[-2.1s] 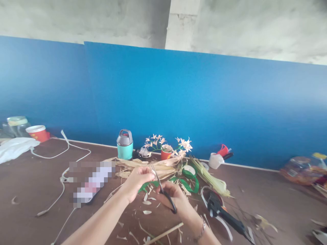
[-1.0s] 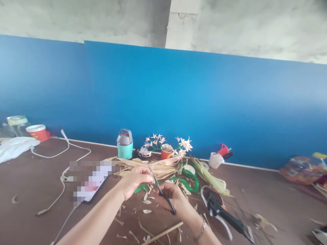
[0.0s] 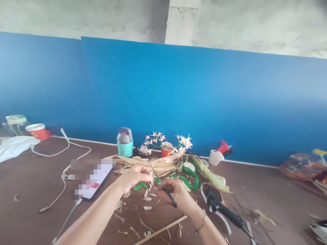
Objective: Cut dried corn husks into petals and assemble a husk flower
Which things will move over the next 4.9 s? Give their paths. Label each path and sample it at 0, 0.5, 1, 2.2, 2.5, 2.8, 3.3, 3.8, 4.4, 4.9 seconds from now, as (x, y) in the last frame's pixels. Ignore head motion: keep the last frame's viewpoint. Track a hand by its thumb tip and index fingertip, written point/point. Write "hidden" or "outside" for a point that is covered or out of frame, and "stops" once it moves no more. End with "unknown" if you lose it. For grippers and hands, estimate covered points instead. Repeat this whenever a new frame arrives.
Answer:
black-handled scissors: (164, 187) (169, 194) (169, 194) (163, 183) stops
small corn husk petal: (152, 182) (155, 201) stops
left hand: (152, 179)/(151, 181) (144, 194)/(149, 197) (143, 197)/(145, 196) (159, 170)/(156, 175) (160, 170)/(157, 176) (160, 170)/(157, 175) (159, 171)/(156, 177) (159, 170)/(156, 175) stops
right hand: (156, 195)/(160, 193) (167, 200)/(168, 196) (169, 199)/(168, 196) (156, 186)/(157, 186) (154, 190)/(156, 187) (153, 192)/(156, 188) (153, 190)/(156, 187) (154, 189)/(157, 189) (154, 190)/(159, 191) (154, 191)/(158, 191)

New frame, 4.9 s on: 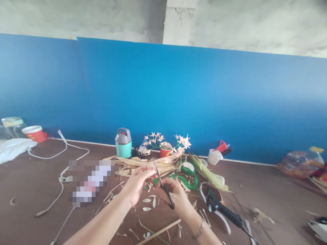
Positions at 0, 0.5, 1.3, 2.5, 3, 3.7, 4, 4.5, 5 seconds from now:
black-handled scissors: (162, 185) (163, 185) (174, 179) (162, 186) (162, 186) (162, 188) (163, 189) (164, 191) (169, 195)
small corn husk petal: (155, 171) (155, 174) (163, 178) (156, 172) (155, 173) (154, 176) (153, 178) (151, 182) (149, 205)
left hand: (155, 171)/(155, 175) (154, 172)/(151, 176) (164, 180)/(159, 183) (156, 174)/(154, 178) (156, 173)/(153, 177) (154, 175)/(151, 178) (154, 177)/(152, 179) (152, 180)/(152, 182) (145, 202)/(148, 203)
right hand: (153, 192)/(157, 191) (154, 192)/(159, 190) (164, 179)/(169, 174) (153, 195)/(158, 190) (153, 194)/(158, 192) (154, 197)/(158, 194) (154, 200)/(160, 196) (156, 202)/(159, 200) (168, 199)/(169, 192)

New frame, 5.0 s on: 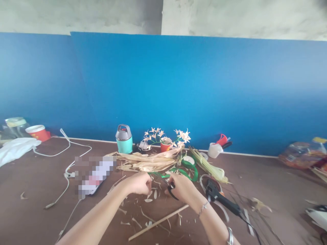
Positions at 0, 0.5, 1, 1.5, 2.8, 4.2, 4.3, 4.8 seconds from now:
black-handled scissors: (170, 187) (170, 187) (168, 185) (164, 177) (159, 181) stops
small corn husk petal: hidden hidden (151, 180) (152, 174) (151, 170) (151, 174) stops
left hand: (146, 194)/(149, 195) (146, 190)/(149, 191) (150, 184)/(150, 184) (153, 176)/(150, 177) (151, 172)/(149, 179) stops
right hand: (168, 191)/(170, 185) (171, 191)/(169, 183) (168, 188)/(168, 178) (156, 181)/(157, 177) (151, 186)/(153, 184) (150, 190)/(153, 190) stops

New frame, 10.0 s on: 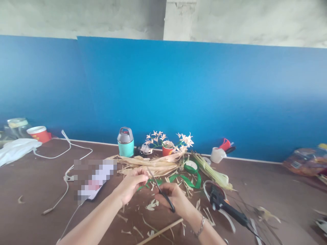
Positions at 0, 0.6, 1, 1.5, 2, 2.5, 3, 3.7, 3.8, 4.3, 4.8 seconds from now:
black-handled scissors: (160, 191) (160, 191) (160, 191) (160, 192) (160, 192) (160, 192) (160, 192) (168, 189) (169, 190) (165, 197) (165, 197)
small corn husk petal: (149, 177) (148, 176) (148, 175) (148, 175) (148, 176) (148, 176) (148, 176) (153, 177) (152, 178) (156, 181) (156, 177)
left hand: (149, 179)/(146, 179) (148, 177)/(145, 178) (149, 176)/(145, 179) (148, 177)/(144, 179) (148, 178)/(145, 180) (148, 178)/(145, 179) (148, 177)/(145, 180) (151, 175)/(152, 178) (152, 177)/(152, 180) (155, 180)/(153, 184) (159, 180)/(156, 187)
right hand: (153, 198)/(157, 197) (152, 199)/(155, 199) (153, 200)/(156, 200) (153, 199)/(155, 199) (153, 200)/(155, 199) (152, 200)/(155, 199) (152, 200)/(155, 199) (168, 193)/(169, 186) (168, 194)/(171, 188) (162, 185)/(161, 181) (159, 176)/(161, 183)

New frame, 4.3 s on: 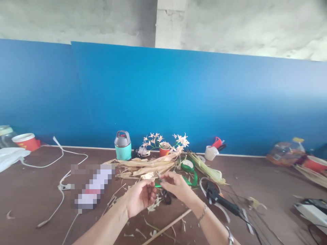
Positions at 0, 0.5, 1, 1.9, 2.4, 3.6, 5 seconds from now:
left hand: (155, 181)/(153, 185) (159, 180)/(156, 187) (155, 178)/(154, 186) (154, 180)/(152, 187) (155, 192)/(154, 197) (160, 184)/(160, 195) (153, 179)/(152, 185)
right hand: (162, 185)/(160, 181) (158, 176)/(161, 183) (161, 179)/(157, 173) (168, 179)/(164, 181) (164, 198)/(162, 201) (162, 183)/(160, 185) (165, 188)/(161, 190)

